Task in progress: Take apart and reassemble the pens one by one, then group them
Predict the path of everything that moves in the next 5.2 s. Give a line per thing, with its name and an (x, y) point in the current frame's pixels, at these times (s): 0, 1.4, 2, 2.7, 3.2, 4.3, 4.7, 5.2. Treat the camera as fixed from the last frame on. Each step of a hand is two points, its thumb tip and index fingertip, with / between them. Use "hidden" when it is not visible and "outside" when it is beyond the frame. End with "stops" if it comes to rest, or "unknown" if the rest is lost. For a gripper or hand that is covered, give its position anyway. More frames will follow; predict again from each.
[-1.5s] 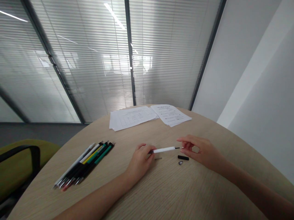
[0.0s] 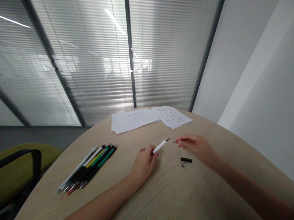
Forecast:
white pen barrel: (158, 147) (160, 149) (161, 150) (161, 149) (163, 150) (162, 149) (158, 146) (162, 149)
black pen grip sleeve: (186, 159) (186, 159) (186, 159) (186, 159) (186, 159) (186, 159) (185, 159) (193, 148)
small pen spring: (175, 142) (178, 140) (177, 140) (179, 140) (176, 146) (174, 143) (168, 137) (174, 142)
right hand: (179, 142)/(176, 143) (185, 140)/(180, 140) (185, 140)/(179, 140) (187, 140)/(180, 141) (180, 147)/(172, 144) (182, 147)/(175, 138) (189, 158)/(182, 159) (194, 151)/(189, 150)

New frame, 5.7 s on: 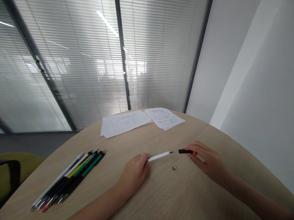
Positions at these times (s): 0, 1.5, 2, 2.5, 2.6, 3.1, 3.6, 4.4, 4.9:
white pen barrel: (157, 157) (161, 170) (159, 172) (156, 164) (156, 164) (155, 162) (156, 164) stops
black pen grip sleeve: (185, 152) (177, 167) (173, 172) (168, 161) (168, 161) (167, 158) (167, 160) stops
silver pen tip cone: (174, 167) (174, 167) (174, 167) (174, 167) (175, 168) (184, 152) (182, 157) stops
left hand: (146, 163)/(150, 160) (156, 172)/(159, 168) (156, 174)/(159, 171) (151, 168)/(154, 167) (150, 168)/(153, 167) (149, 166)/(152, 164) (149, 168)/(152, 166) stops
right hand: (190, 154)/(184, 152) (182, 169)/(177, 165) (178, 174)/(174, 173) (177, 168)/(173, 167) (177, 168)/(174, 169) (186, 153)/(183, 153) (185, 158)/(181, 159) stops

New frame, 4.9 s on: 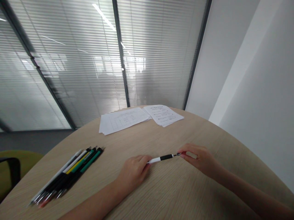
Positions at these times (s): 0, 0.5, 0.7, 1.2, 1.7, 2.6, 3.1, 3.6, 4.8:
white pen barrel: (154, 160) (155, 160) (155, 160) (156, 162) (156, 163) (157, 165) (157, 166) (157, 165) (157, 171)
black pen grip sleeve: (166, 157) (166, 157) (166, 157) (167, 158) (167, 160) (168, 162) (168, 163) (168, 164) (165, 171)
silver pen tip cone: (179, 154) (179, 154) (179, 153) (178, 155) (179, 157) (179, 160) (179, 162) (178, 164) hidden
left hand: (148, 164)/(151, 163) (148, 165)/(151, 163) (148, 164)/(151, 163) (150, 166)/(153, 164) (150, 166)/(153, 165) (152, 168)/(155, 164) (152, 169)/(155, 165) (150, 165)/(152, 166) (152, 170)/(153, 175)
right hand: (182, 154)/(178, 155) (182, 155)/(178, 155) (182, 155)/(178, 155) (181, 156)/(177, 156) (181, 158)/(178, 159) (178, 162)/(176, 163) (178, 164)/(176, 165) (177, 167)/(174, 167) (171, 170)/(173, 179)

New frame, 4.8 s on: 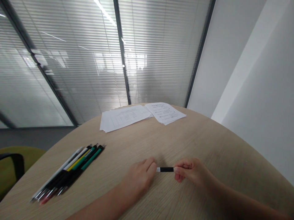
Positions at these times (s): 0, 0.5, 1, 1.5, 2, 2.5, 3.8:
white pen barrel: (158, 169) (160, 168) (161, 169) (162, 169) (163, 169) hidden (160, 163)
black pen grip sleeve: (167, 169) (168, 168) (169, 171) (170, 170) (169, 169) (168, 173) (172, 160)
left hand: (154, 169)/(154, 173) (159, 171)/(160, 172) (159, 173)/(159, 175) (162, 178)/(162, 178) (161, 174)/(162, 173) (161, 173)/(163, 174) (154, 164)/(155, 165)
right hand: (172, 169)/(175, 177) (172, 165)/(177, 176) (172, 166)/(177, 179) (174, 163)/(175, 167) (174, 173)/(175, 172) (174, 170)/(178, 180) (177, 156)/(182, 167)

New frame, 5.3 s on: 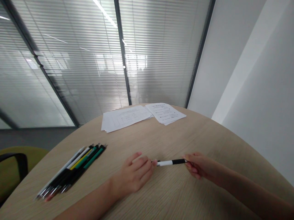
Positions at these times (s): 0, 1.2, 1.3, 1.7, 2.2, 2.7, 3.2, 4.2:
white pen barrel: (166, 163) (161, 152) (160, 153) (158, 163) (175, 186) (193, 154) (197, 163) (203, 157)
black pen grip sleeve: (178, 161) (174, 157) (172, 160) (170, 176) (172, 213) (190, 167) (191, 174) (188, 161)
silver pen tip cone: (187, 161) hidden hidden hidden hidden (187, 178) (186, 185) hidden
left hand: (150, 168)/(156, 165) (148, 150)/(147, 149) (148, 149)/(148, 149) (162, 160)/(165, 167) (179, 191)/(173, 205) (152, 152)/(156, 161) (154, 157)/(157, 168) (156, 161)/(157, 171)
right hand: (180, 156)/(192, 170) (180, 156)/(185, 171) (177, 160)/(182, 174) (175, 184)/(179, 190) (177, 176)/(169, 177) (198, 136)/(198, 145) (202, 136)/(209, 154) (213, 151)/(207, 170)

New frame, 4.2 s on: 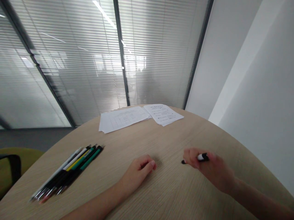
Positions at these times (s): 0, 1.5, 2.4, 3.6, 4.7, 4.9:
white pen barrel: (199, 158) (162, 155) (158, 157) (158, 158) (158, 159) (157, 161)
black pen grip sleeve: (184, 161) (174, 154) (171, 157) (170, 158) (169, 158) (168, 160)
left hand: (154, 162)/(154, 172) (148, 161)/(152, 159) (150, 157)/(148, 165) (149, 160)/(146, 165) (150, 161)/(150, 158) (149, 165)/(149, 161)
right hand: (208, 152)/(202, 170) (181, 155)/(179, 157) (179, 155)/(182, 164) (177, 158)/(181, 166) (176, 159)/(177, 165) (175, 160)/(181, 168)

